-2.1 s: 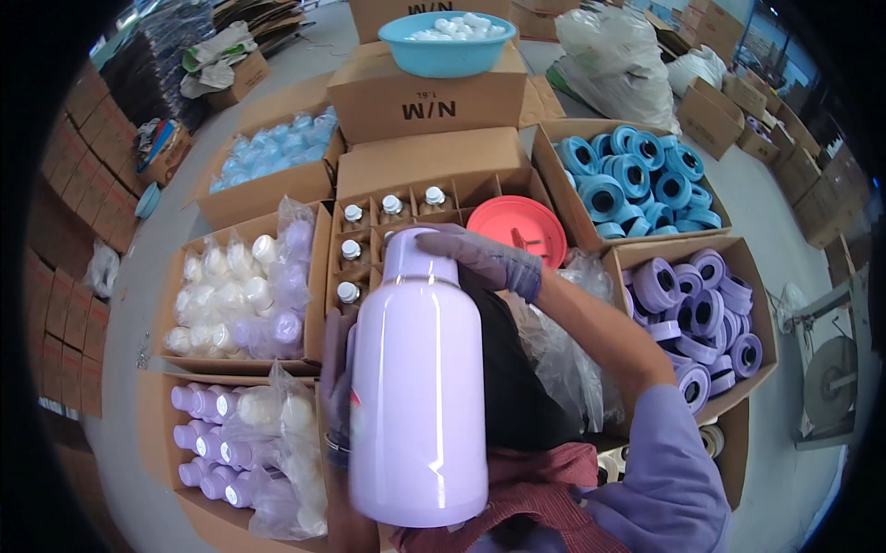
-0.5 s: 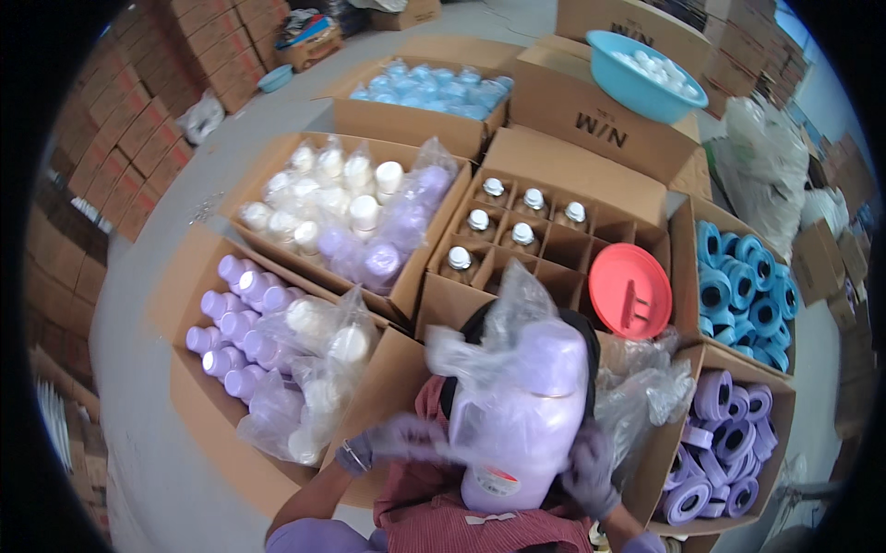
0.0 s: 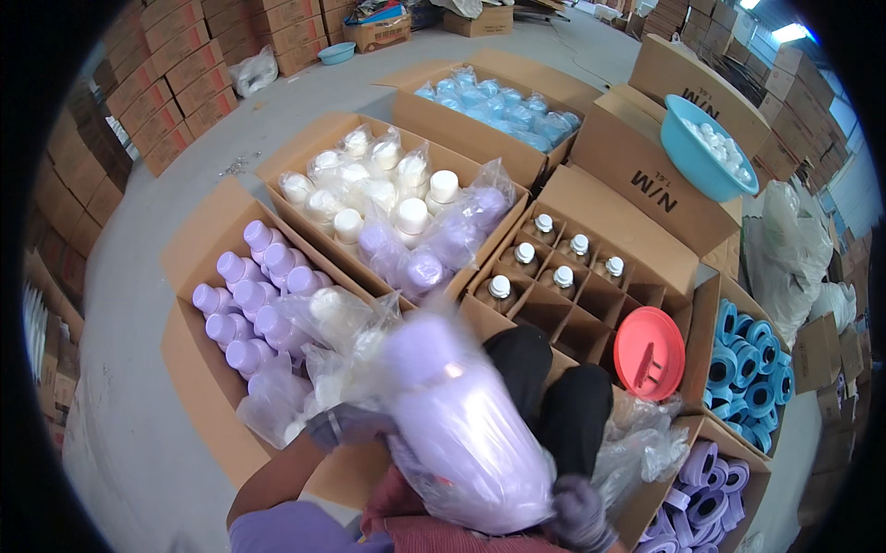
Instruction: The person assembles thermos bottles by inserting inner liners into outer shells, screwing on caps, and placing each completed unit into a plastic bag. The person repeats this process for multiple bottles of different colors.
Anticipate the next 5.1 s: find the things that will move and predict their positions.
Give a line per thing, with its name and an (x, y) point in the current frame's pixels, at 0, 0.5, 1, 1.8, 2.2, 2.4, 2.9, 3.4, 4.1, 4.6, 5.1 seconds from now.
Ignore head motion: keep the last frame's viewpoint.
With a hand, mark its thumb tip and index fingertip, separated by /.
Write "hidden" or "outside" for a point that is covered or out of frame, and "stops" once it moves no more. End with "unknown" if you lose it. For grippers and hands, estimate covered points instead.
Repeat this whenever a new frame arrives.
purple thermos bottle: (464, 422) (296, 261) (340, 198) (415, 212) stops
clear plastic bag: (457, 412) (297, 261) (333, 204) (413, 210) stops
white thermos shell: (410, 235) (414, 227) (452, 170) (537, 303) (532, 449) (532, 444) (532, 444) (532, 444) (482, 424) (517, 400) (525, 402)
white thermos cup cap: (411, 214) (418, 212) (507, 156) (662, 347) (641, 359) stops
silver glass liner: (497, 293) (497, 293) (497, 293) (497, 293) (497, 293) (495, 298) (601, 281) (588, 329) (532, 443) (594, 409) hidden
left hand: (399, 433)/(413, 421) (290, 328)/(293, 303) (353, 254)/(358, 238) (508, 241)/(517, 239) (525, 377)/(536, 394) (464, 288)/(482, 293) (533, 243)/(567, 262) (567, 282)/(574, 253) (446, 361)/(473, 363) (473, 373)/(501, 363) (514, 372)/(545, 340)
right hand: (542, 507)/(549, 499) (415, 234)/(412, 197) (499, 178)/(514, 139) (639, 371)/(669, 334) (533, 315)/(533, 290) (491, 310)/(486, 287) (625, 321)/(649, 283) (604, 449)/(632, 408) (538, 513)/(592, 416) (579, 457)/(643, 377) (541, 517)/(560, 497)

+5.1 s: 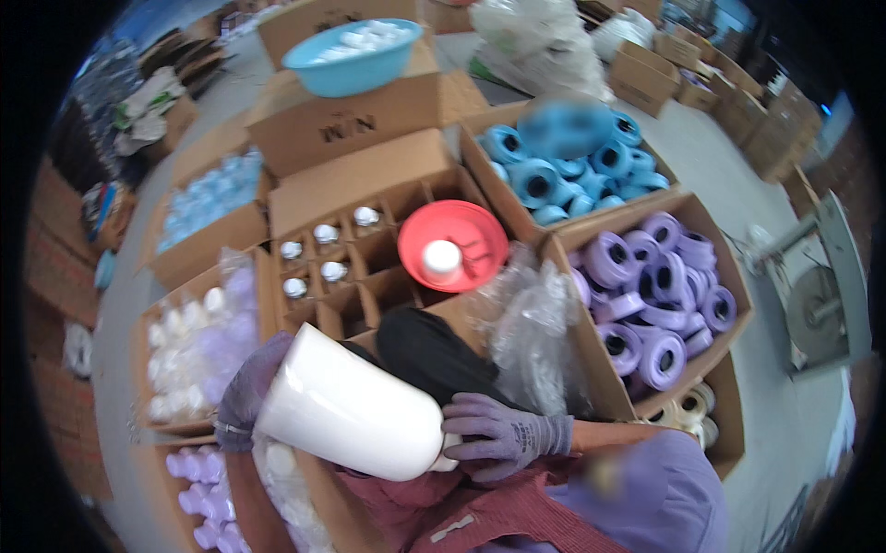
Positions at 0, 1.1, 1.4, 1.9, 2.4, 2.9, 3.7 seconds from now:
white thermos shell: (353, 411) (405, 431) (416, 426) (423, 429) (407, 428) (407, 428) (412, 445)
cream thermos base with black plug: hidden (592, 456) (592, 460) (615, 429) (344, 265) (324, 279) (375, 385)
left hand: (317, 404)/(319, 356) (376, 412)/(379, 368) (384, 404)/(391, 358) (390, 363)/(394, 326) (339, 320)/(330, 261) (294, 305)/(312, 275) (386, 443)/(383, 378)
right hand: (474, 470)/(454, 452) (692, 382)/(697, 384) (585, 463)/(588, 466) (634, 421)/(627, 411) (353, 287)/(340, 249) (337, 300)/(323, 254) (401, 348)/(385, 348)

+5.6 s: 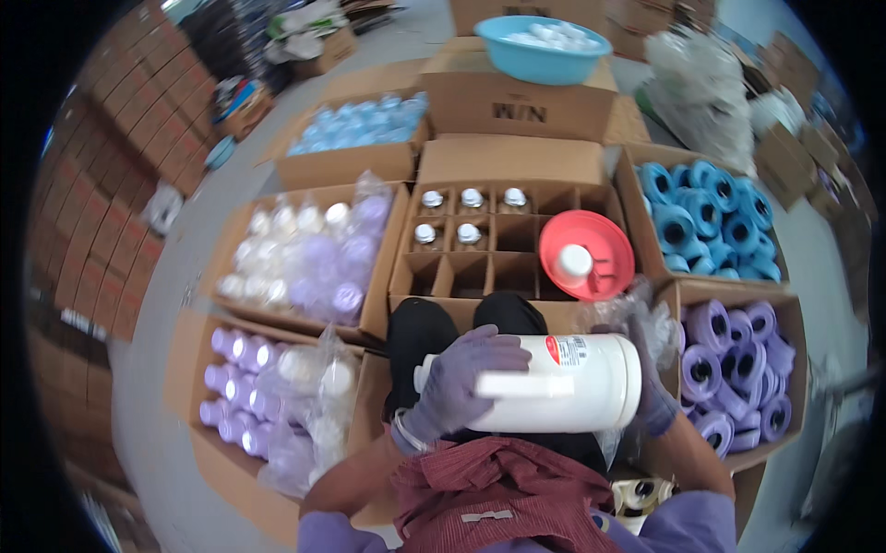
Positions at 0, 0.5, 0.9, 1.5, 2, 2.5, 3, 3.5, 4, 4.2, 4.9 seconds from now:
white thermos shell: (540, 383) (532, 384) (510, 342) (441, 215) (465, 199) (377, 205) (403, 361) (422, 357) (447, 365) (490, 407) (500, 416)
white thermos cup cap: (573, 264) (573, 264) (573, 264) (554, 263) (562, 311) (426, 333) (404, 321) (376, 305) (342, 285) (459, 307) (491, 325)
cream thermos base with black plug: (627, 382) (613, 362) (588, 315) (397, 157) (399, 122) (359, 103) (444, 336) (488, 341) (517, 402) (510, 475) hidden
red pronged key tool: (601, 272) (601, 272) (601, 272) (601, 272) (601, 272) (601, 272) (571, 254) (504, 350) (592, 256) stops
clear plastic bag: hidden hidden hidden hidden hidden hidden hidden hidden (605, 325) (605, 325) (555, 206)
left hand: (494, 378)/(511, 356) (493, 360)/(504, 347) (441, 334)/(455, 308) (419, 257)/(426, 232) (463, 270)/(467, 244) (367, 278)/(372, 257) (354, 325)/(369, 327) (376, 331)/(381, 316) (391, 318)/(402, 310) (484, 392)/(504, 379) (530, 237)/(536, 232)
right hand: (630, 324)/(593, 322) (618, 316)/(586, 301) (588, 292)/(558, 267) (549, 294)/(562, 252) (529, 336)/(587, 300) (521, 250)/(512, 252) (571, 253)/(569, 242) (501, 352)/(484, 337) (576, 253)/(571, 250) (596, 264)/(596, 252) (516, 118)/(523, 107)

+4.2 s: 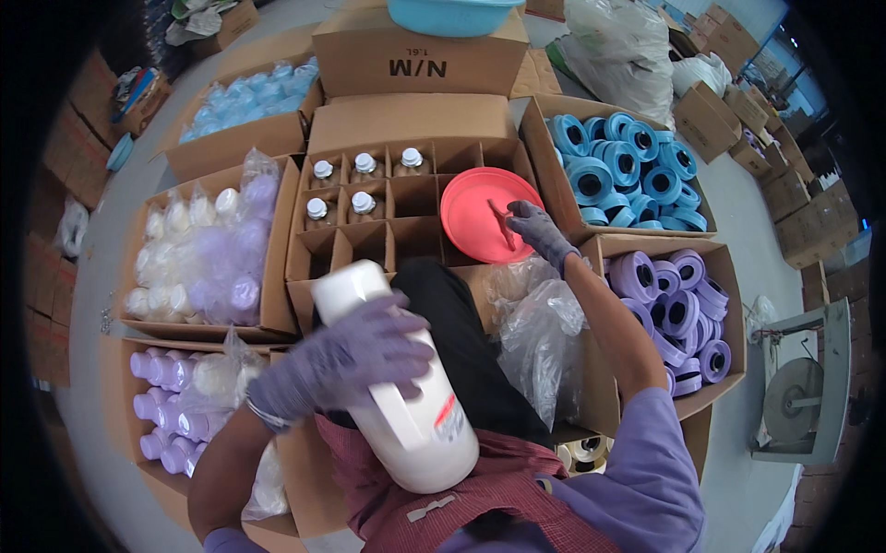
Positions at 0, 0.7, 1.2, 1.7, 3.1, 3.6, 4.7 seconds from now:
white thermos shell: (406, 401) (419, 406) (419, 406) (419, 406) (321, 456) (227, 440) (255, 444)
white thermos cup cap: (352, 293) (388, 313) (388, 313) (388, 313) (230, 455) (199, 452) (246, 446)
clear plastic bag: (526, 293) (455, 165) (376, 181) (363, 215) (295, 462) (228, 447) (248, 446)
left hand: (395, 385)/(414, 369) (428, 202)/(436, 195) (317, 174)/(345, 158) (326, 237)/(341, 225) (313, 495)/(319, 485) (247, 457)/(254, 457) (334, 484)/(317, 463)
right hand: (506, 224)/(505, 210) (411, 71)/(420, 59) (387, 193)/(380, 194) (397, 216)/(401, 205) (441, 469)/(431, 464) (286, 421)/(265, 409) (352, 345)/(312, 350)

